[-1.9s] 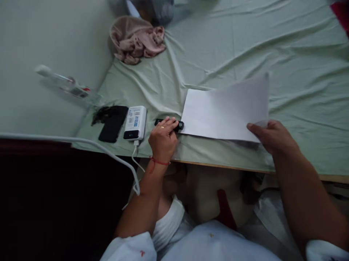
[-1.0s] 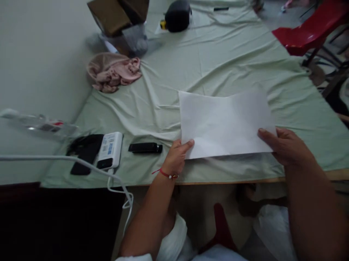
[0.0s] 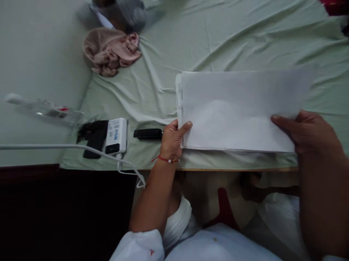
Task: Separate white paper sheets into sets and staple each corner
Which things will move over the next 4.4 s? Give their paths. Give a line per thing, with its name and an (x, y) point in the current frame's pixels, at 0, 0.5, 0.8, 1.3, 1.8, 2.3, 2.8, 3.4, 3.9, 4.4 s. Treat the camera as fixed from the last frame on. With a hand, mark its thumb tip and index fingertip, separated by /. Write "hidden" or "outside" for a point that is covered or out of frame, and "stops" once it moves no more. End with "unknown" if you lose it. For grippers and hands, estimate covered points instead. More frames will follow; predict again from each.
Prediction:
stack of white paper sheets: (240, 110) (237, 119) (240, 116) (245, 113) (245, 111) (237, 102) (237, 106) (233, 108) (245, 107) (232, 105)
left hand: (194, 120)/(189, 118) (195, 121)/(193, 124) (193, 119)/(191, 120) (197, 117)/(195, 117) (196, 119)/(196, 115) (187, 115)/(190, 112) (199, 125)/(191, 111) (197, 125)/(196, 123) (195, 128)/(189, 127) (196, 125)/(192, 115)
right hand: (269, 118)/(273, 114) (271, 119)/(270, 115) (267, 123)/(269, 119) (269, 123)/(271, 116) (269, 120)/(272, 114) (261, 121)/(261, 115) unknown

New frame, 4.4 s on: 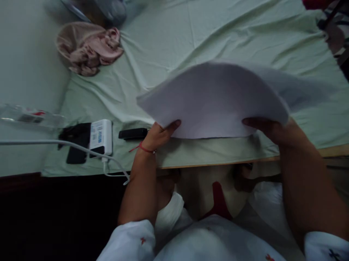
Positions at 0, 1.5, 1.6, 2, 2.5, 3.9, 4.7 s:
stack of white paper sheets: (215, 102) (201, 91) (200, 90) (198, 90) (209, 98) (204, 116) (206, 126)
left hand: (181, 123)/(178, 113) (179, 128)/(171, 124) (180, 131)/(169, 124) (177, 130)/(166, 117) (184, 129)/(176, 130) (164, 122)/(166, 125) (156, 124)/(165, 129)

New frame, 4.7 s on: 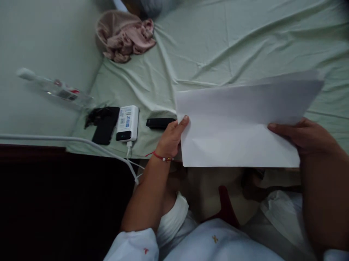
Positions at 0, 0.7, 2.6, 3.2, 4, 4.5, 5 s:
stack of white paper sheets: (241, 125) (246, 123) (228, 110) (227, 113) (272, 107) (261, 96) (278, 90)
left hand: (193, 115)/(195, 122) (202, 117)/(200, 118) (169, 121)/(171, 116) (173, 123)/(170, 119) (227, 117)/(221, 118) (228, 110)/(219, 111) (236, 109)/(225, 112)
right hand: (263, 127)/(269, 126) (268, 125)/(272, 123) (245, 119)/(249, 123) (244, 121)/(248, 121) (306, 122)/(305, 119) (294, 112)/(294, 111) (310, 109)/(312, 109)

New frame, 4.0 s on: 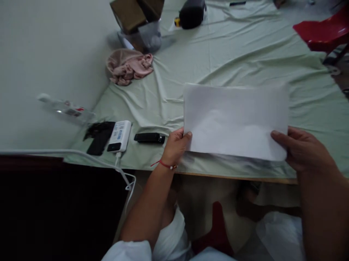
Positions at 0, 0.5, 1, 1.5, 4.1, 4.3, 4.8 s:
stack of white paper sheets: (236, 122) (229, 112) (241, 108) (248, 109) (233, 105) (232, 103) (228, 103)
left hand: (196, 131)/(195, 131) (201, 125)/(196, 125) (206, 123)/(201, 126) (206, 126)/(199, 130) (192, 129)/(187, 125) (192, 127)/(190, 125) (208, 139)/(195, 141)
right hand: (265, 134)/(267, 131) (261, 125)/(261, 125) (272, 123)/(274, 123) (268, 123)/(272, 119) (250, 124)/(255, 127) (255, 119)/(259, 120) (260, 115)/(262, 118)

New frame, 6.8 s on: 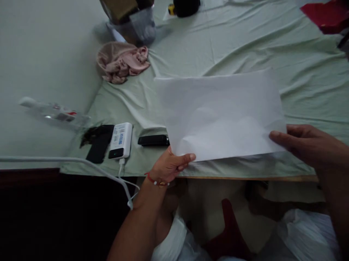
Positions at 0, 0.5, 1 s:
stack of white paper sheets: (224, 116) (226, 117) (232, 109)
left hand: (199, 157)/(191, 150) (187, 144)/(184, 150) (158, 141)/(155, 143)
right hand: (268, 135)/(271, 141) (248, 134)/(259, 141) (247, 129)/(260, 132)

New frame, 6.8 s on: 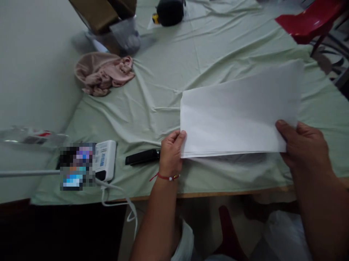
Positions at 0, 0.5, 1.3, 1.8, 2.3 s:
stack of white paper sheets: (240, 116) (243, 114) (248, 106) (259, 106) (254, 110)
left hand: (192, 131)/(188, 134) (193, 126)/(189, 132) (198, 125)/(191, 134) (204, 132)/(191, 142) (191, 123)/(189, 134)
right hand: (272, 123)/(278, 121) (275, 123)/(279, 123) (278, 121)/(281, 122) (289, 119)/(298, 126) (283, 121)/(290, 124)

